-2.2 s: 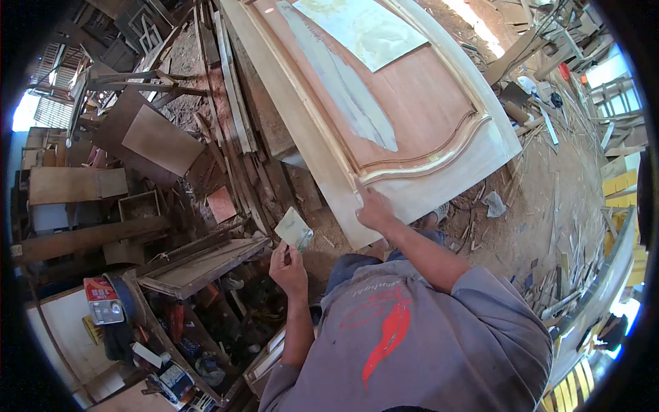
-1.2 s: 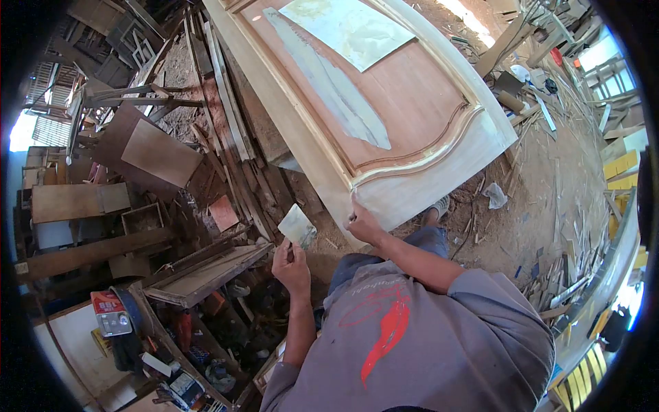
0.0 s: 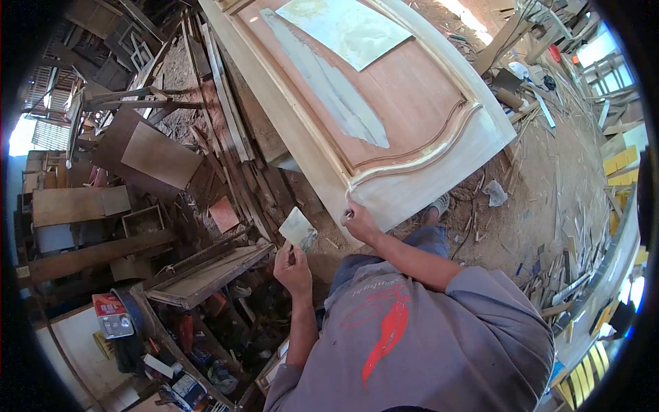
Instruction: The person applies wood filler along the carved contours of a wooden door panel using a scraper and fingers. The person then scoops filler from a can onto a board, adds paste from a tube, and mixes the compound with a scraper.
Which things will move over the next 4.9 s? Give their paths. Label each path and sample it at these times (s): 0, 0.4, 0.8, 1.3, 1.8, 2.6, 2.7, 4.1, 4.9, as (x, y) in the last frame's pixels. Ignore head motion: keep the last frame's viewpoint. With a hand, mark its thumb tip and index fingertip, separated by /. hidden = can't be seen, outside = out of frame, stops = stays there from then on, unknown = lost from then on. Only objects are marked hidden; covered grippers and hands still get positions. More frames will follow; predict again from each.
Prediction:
filler-stained metal scraper: (298, 230) (299, 228) (310, 221) (318, 217) (340, 206) (347, 206) (349, 204) (484, 145) (535, 105)
left hand: (295, 247)/(290, 240) (296, 245)/(290, 237) (307, 237)/(301, 229) (314, 235)/(308, 226) (336, 224)/(329, 215) (344, 223)/(338, 214) (345, 223)/(338, 214) (481, 157)/(475, 151) (530, 119)/(529, 122)
right hand: (344, 218)/(350, 190) (348, 217)/(351, 186) (382, 199)/(406, 175) (391, 200)/(411, 168) (396, 202)/(396, 166) (388, 201)/(392, 167) (388, 197)/(390, 164) (512, 158)/(506, 144) (546, 122)/(541, 116)

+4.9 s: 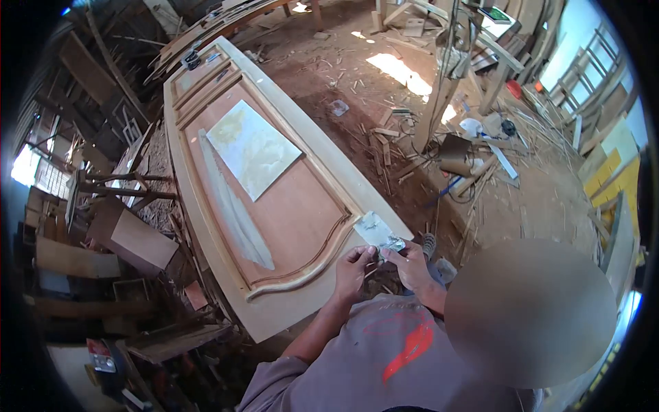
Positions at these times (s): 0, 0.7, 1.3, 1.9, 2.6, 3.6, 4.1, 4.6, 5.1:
filler-stained metal scraper: (377, 232) (469, 136) (367, 93) (263, 157) (272, 161) (282, 155) (273, 159) (264, 139) (288, 166)
left hand: (369, 249)/(374, 250) (448, 166)/(446, 175) (325, 165)/(311, 175) (290, 154)/(262, 178) (289, 155)/(262, 183) (287, 155)/(262, 186) (288, 154)/(262, 185) (290, 152)/(261, 182) (319, 176)/(305, 196)
right hand: (385, 252)/(380, 245) (474, 138)/(469, 135) (372, 93)/(365, 92) (257, 150)/(257, 157) (268, 155)/(268, 160) (272, 147)/(276, 156) (264, 152)/(265, 159) (263, 137)/(261, 144) (284, 161)/(285, 168)

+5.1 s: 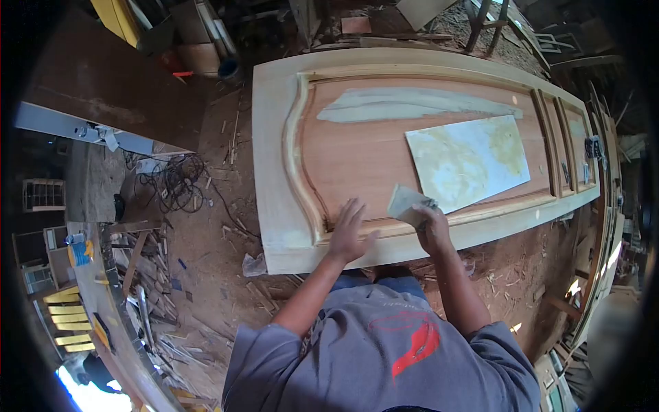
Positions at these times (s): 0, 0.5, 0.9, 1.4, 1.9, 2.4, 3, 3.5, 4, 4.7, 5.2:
filler-stained metal scraper: (410, 205) (342, 223) (328, 211) (306, 207) (304, 210) (305, 211) (306, 210) (251, 210) (259, 218) stops
left hand: (378, 232)/(364, 203) (265, 228)/(258, 220) (326, 232)/(332, 228) (297, 225)/(303, 223) (298, 233)/(303, 226) (308, 243)/(304, 240) (308, 241)/(304, 239) (249, 222)/(254, 223) (257, 231)/(261, 227) stops
right hand: (417, 205)/(411, 199) (339, 225)/(340, 217) (325, 214)/(340, 200) (316, 222)/(337, 191) (298, 226)/(325, 188) (292, 231)/(311, 190) (297, 234)/(291, 208) (319, 262)/(321, 225) (312, 263)/(315, 242) (319, 255)/(315, 234) (325, 256)/(322, 239)

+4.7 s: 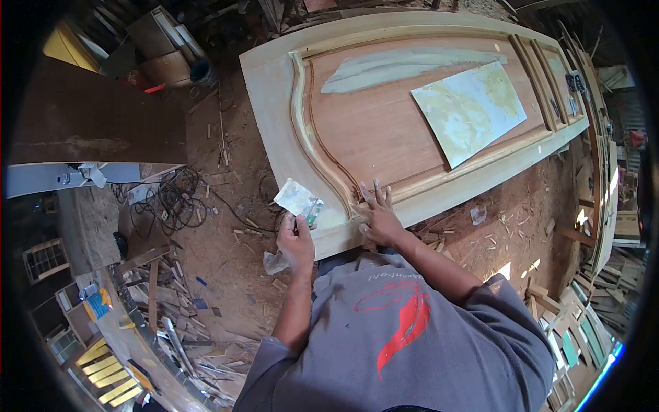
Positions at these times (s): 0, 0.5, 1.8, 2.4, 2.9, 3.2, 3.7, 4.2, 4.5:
filler-stained metal scraper: (299, 202) (300, 205) (299, 209) (289, 244) (300, 274) (306, 284) (305, 289) (300, 284) (300, 284)
left hand: (299, 216)/(301, 211) (300, 220)/(302, 214) (301, 224)/(302, 218) (296, 258)/(294, 250) (312, 284)/(306, 277) (319, 293)/(313, 286) (319, 299)/(314, 291) (314, 294)/(309, 286) (312, 294)/(309, 286)
right hand: (363, 226)/(353, 206) (369, 225)/(361, 210) (366, 236)/(351, 220) (369, 230)/(347, 218) (374, 227)/(350, 223) (373, 229)/(349, 224) (367, 226)/(347, 220) (371, 228)/(352, 227) (362, 232)/(343, 223)

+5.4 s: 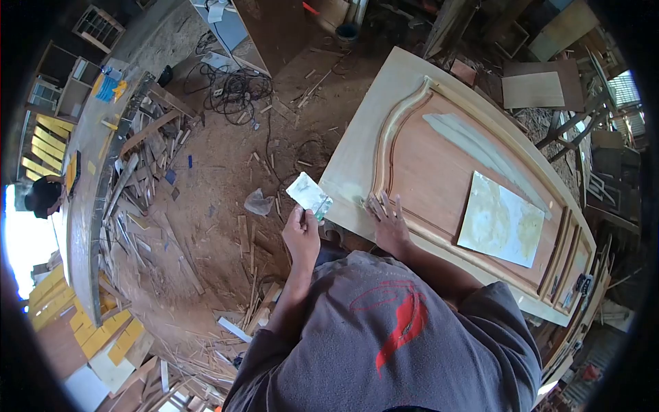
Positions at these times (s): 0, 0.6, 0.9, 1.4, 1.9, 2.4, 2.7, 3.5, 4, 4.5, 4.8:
filler-stained metal scraper: (309, 196) (308, 200) (308, 200) (296, 203) (301, 202) (298, 137) (316, 130) (377, 116) (397, 104) (406, 112) (408, 111)
left hand: (310, 211)/(310, 204) (308, 215)/(309, 208) (308, 216)/(308, 211) (298, 219)/(299, 212) (301, 216)/(302, 209) (291, 145)/(295, 145) (306, 136)/(310, 139) (367, 115)/(370, 116) (386, 99)/(390, 103) (396, 105)/(402, 109) (398, 103)/(403, 108)
right hand: (378, 228)/(368, 203) (373, 225)/(367, 200) (374, 225)/(367, 203) (379, 228)/(374, 211) (379, 235)/(382, 209) (344, 232)/(366, 213) (339, 222)/(366, 211) (343, 200)/(355, 201) (350, 206)/(369, 214) (349, 198)/(363, 206) (354, 186)/(365, 205)

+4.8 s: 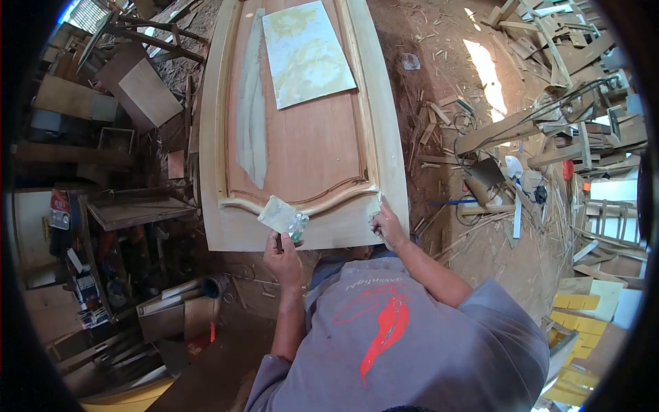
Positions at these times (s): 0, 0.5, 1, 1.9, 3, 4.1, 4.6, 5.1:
filler-stained metal scraper: (283, 218) (275, 221) (279, 221) (286, 218) (288, 221) (287, 228) (298, 223) (296, 225)
left hand: (284, 233)/(284, 225) (276, 236)/(275, 226) (279, 235)/(279, 224) (284, 233)/(287, 224) (286, 236)/(287, 225) (287, 243)/(287, 233) (298, 239)/(298, 229) (296, 239)/(297, 231)
right hand: (373, 218)/(379, 196) (353, 216)/(367, 196) (362, 213)/(379, 192) (349, 215)/(363, 198) (374, 220)/(380, 202) (395, 201)/(387, 190) (394, 203)/(385, 196) (395, 205)/(385, 198)

